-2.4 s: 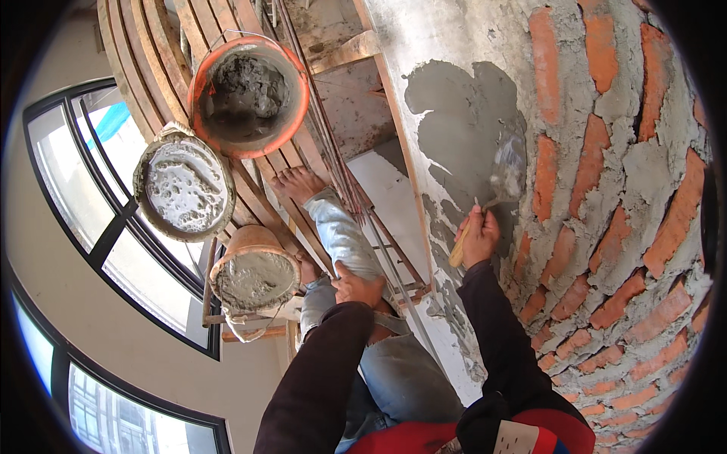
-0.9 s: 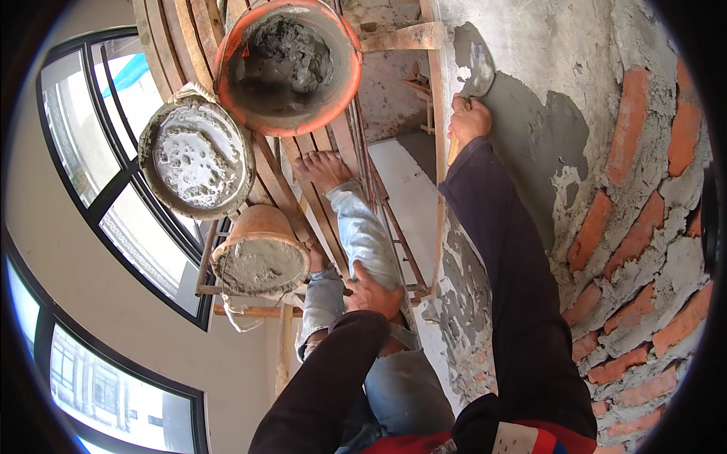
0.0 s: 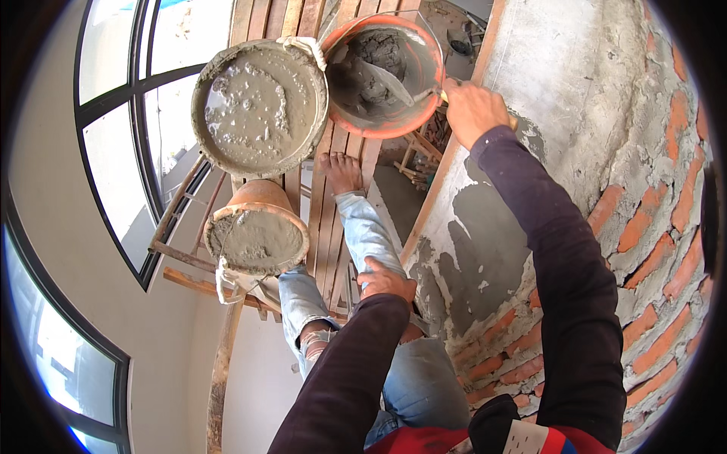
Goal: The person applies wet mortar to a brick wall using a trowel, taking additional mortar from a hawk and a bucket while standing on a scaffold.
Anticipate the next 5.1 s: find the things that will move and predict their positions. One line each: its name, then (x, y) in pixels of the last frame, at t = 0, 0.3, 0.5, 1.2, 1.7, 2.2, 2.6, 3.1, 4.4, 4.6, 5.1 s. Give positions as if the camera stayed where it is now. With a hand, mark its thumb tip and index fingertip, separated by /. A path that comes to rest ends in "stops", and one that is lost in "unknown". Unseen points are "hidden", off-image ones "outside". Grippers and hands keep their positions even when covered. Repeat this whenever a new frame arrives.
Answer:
steel trowel with wooden handle: (409, 95) (363, 95) (367, 98) (419, 120) (493, 165) (492, 133) (545, 127) (531, 229) (531, 181) (534, 162) (546, 199)
left hand: (405, 284)/(362, 263) (407, 283)/(365, 264) (408, 285)/(362, 265) (403, 287)/(358, 261) (397, 288)/(351, 262) (389, 292)/(350, 265) (380, 294)/(345, 264) (389, 292)/(350, 265) (391, 289)/(353, 264) (387, 291)/(350, 262) (386, 287)/(348, 261)
right hand: (453, 100)/(452, 91) (407, 106)/(409, 105) (400, 133)/(408, 126) (415, 137)/(419, 135) (468, 182)/(468, 185) (475, 140)/(471, 147) (524, 126)/(518, 132) (503, 234)/(497, 239) (507, 186)/(497, 196) (518, 172)/(506, 183) (528, 209)/(513, 215)

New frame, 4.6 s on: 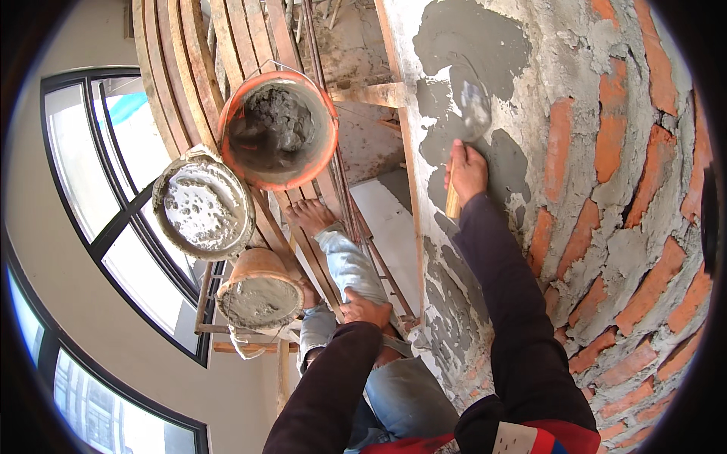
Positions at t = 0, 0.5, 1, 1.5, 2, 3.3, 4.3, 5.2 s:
steel trowel with wooden handle: (471, 121) (501, 154) (512, 167) (378, 169) (232, 57) outside outside outside
orange mortar bucket with wire handle: (278, 131) (278, 131) (278, 131) (278, 131) (274, 135) outside outside outside
left hand: (386, 307)/(344, 292) (383, 303)/(342, 291) (361, 307)/(335, 298) (263, 300)/(255, 294) (312, 379)/(309, 376) (289, 348)/(292, 343) outside/(168, 16) (136, 10)/outside
right hand: (458, 141)/(451, 159) (484, 175)/(473, 189) (495, 190)/(483, 203) (372, 230)/(379, 221) (261, 103)/(264, 97) outside outside outside

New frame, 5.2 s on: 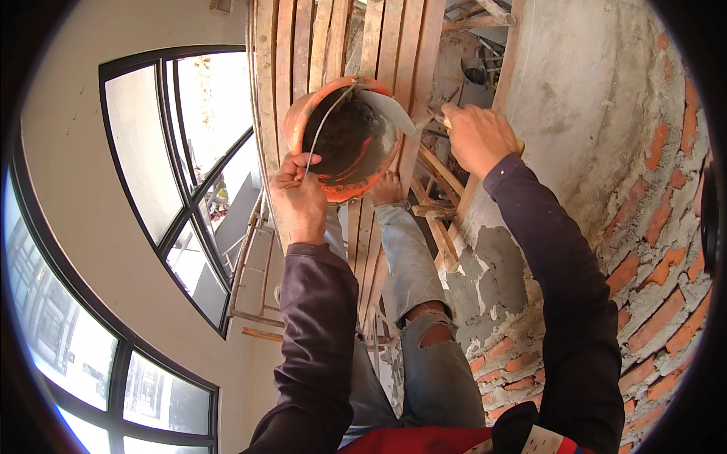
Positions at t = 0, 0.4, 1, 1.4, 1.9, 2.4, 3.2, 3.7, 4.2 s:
steel trowel with wooden handle: (403, 118) (368, 113) (344, 148) (385, 174) (473, 250) (511, 225) (492, 229) (543, 220) (523, 278)
orange mortar bucket with wire handle: (343, 140) (342, 133) (357, 133) (369, 134) (370, 136) (373, 134) (362, 132) stops
left hand: (312, 176)/(317, 158) (303, 156)/(311, 144) (308, 147)/(294, 137) (298, 169)/(279, 144) (296, 168)/(277, 146) (302, 162)/(283, 138) (305, 166)/(286, 143) (300, 160)/(279, 138) (298, 166)/(278, 140)
right hand: (454, 127)/(454, 116) (398, 105)/(400, 110) (376, 178)/(378, 166) (403, 191)/(402, 184) (451, 267)/(452, 272) (500, 234)/(498, 244) (481, 250)/(481, 257) (526, 229)/(521, 239) (509, 289)/(503, 300)

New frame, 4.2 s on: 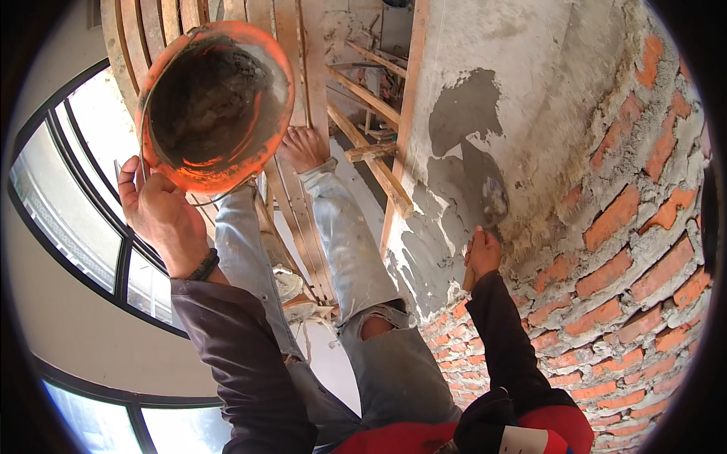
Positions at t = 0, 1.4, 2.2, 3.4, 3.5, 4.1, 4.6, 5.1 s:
steel trowel with wooden handle: (492, 212) (296, 110) (257, 136) (496, 160) (501, 162) (474, 188) (520, 171) (481, 228)
orange mortar bucket with wire handle: (216, 107) (214, 108) (206, 110) (224, 104) (222, 105) (222, 107) (230, 100) (238, 95)
left hand: (167, 177)/(137, 157) (183, 162)/(171, 150) (175, 172)/(152, 156) (172, 179)/(153, 158) (172, 176)/(154, 156) (172, 180)/(154, 162) (181, 172)/(165, 157) (189, 168)/(171, 150)
right hand: (478, 227)/(473, 241) (373, 120)/(367, 102) (307, 129)/(304, 120) (466, 177)/(463, 187) (477, 175)/(475, 188) (452, 209)/(452, 214) (491, 184)/(480, 189) (460, 240)/(452, 248)

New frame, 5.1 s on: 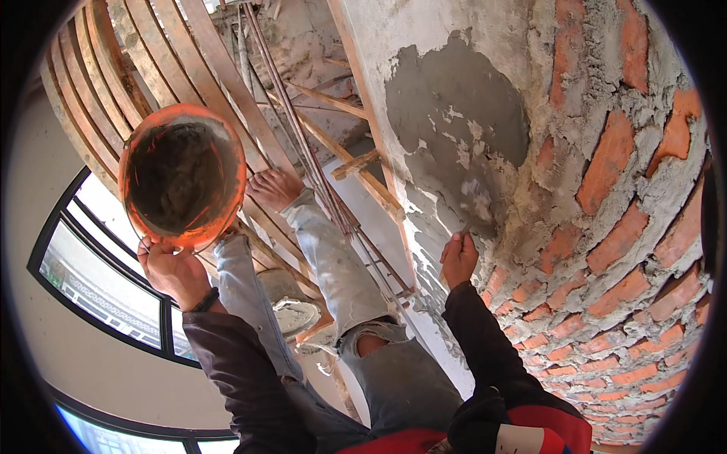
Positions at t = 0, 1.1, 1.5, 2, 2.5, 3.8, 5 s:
steel trowel with wooden handle: (475, 212) (219, 157) (221, 185) (240, 176) (361, 107) (429, 81) (444, 153)
orange mortar bucket with wire handle: (182, 177) (170, 193) (165, 195) (164, 188) (157, 178) (150, 189) (69, 142)
left hand: (165, 245)/(148, 236) (175, 244)/(167, 233) (162, 245)/(154, 228) (159, 249)/(150, 228) (148, 247)/(130, 226) (143, 263)/(128, 249) (42, 226)/(32, 203)
right hand: (455, 232)/(450, 243) (232, 128)/(237, 126) (258, 151)/(254, 149) (271, 168)/(264, 158) (341, 144)/(344, 137) (408, 108)/(411, 124) (425, 189)/(420, 195)

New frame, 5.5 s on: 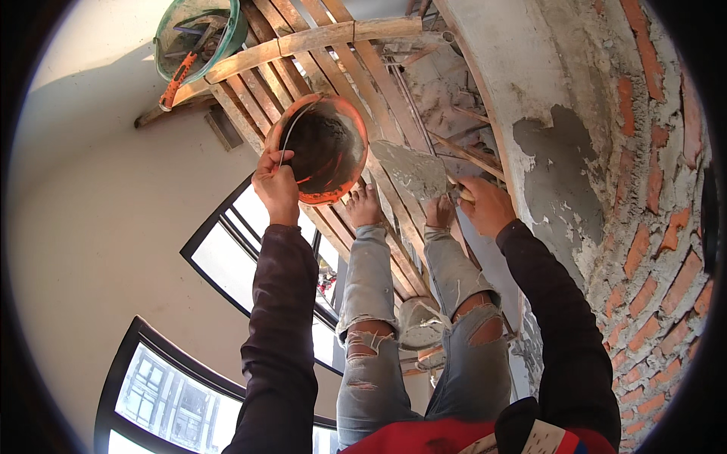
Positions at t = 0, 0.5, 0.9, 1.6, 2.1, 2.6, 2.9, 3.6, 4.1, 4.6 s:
steel trowel with wooden handle: (423, 176) (356, 143) (336, 169) (345, 146) (474, 141) (519, 113) (557, 113) (505, 117) (576, 115) (533, 137)
orange mortar bucket with wire handle: (318, 149) (320, 138) (324, 135) (319, 142) (301, 141) (303, 141) (301, 142) (301, 142) (299, 142) (306, 137)
left hand: (285, 171)/(289, 156) (290, 149)/(290, 136) (297, 153)/(300, 135) (270, 156)/(266, 132) (244, 161)/(234, 138) (244, 162)/(236, 138) (242, 162)/(236, 138) (243, 164)/(236, 139) (240, 162)/(234, 140) (242, 143)/(242, 124)
right hand: (464, 201)/(465, 186) (383, 120)/(382, 119) (380, 159)/(378, 154) (375, 150)/(377, 143) (472, 163)/(476, 159) (508, 134)/(508, 144) (548, 133)/(546, 144) (504, 137)/(510, 141) (559, 131)/(554, 142) (526, 158)/(534, 165)

